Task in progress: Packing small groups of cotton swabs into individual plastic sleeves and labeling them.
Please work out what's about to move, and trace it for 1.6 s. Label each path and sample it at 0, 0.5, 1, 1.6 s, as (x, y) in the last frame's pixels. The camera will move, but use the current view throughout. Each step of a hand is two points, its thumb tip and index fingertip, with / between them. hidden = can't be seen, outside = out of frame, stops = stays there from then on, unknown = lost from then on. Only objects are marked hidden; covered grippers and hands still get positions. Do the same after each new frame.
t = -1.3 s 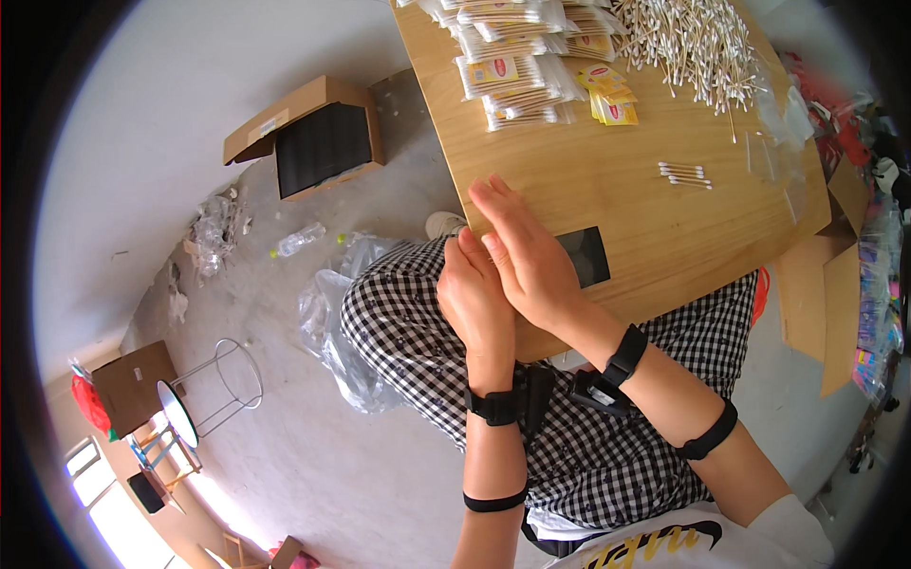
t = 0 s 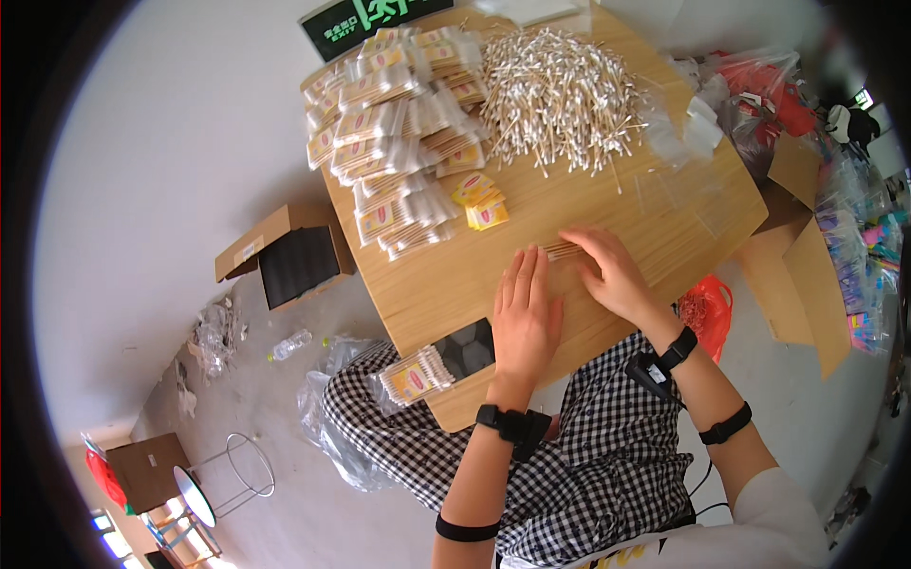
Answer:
small aligned group of cotton swabs: (561, 250) (577, 281) (583, 286) (568, 294)
loose handful of cotton swabs: hidden (594, 149) (570, 236) (555, 269)
left hand: (554, 298)/(544, 257) (562, 295)/(560, 273) (565, 300)/(565, 281) (511, 299)/(487, 279)
right hand: (592, 256)/(578, 223) (573, 160)/(598, 150) (605, 246)/(611, 241) (581, 282)/(584, 264)

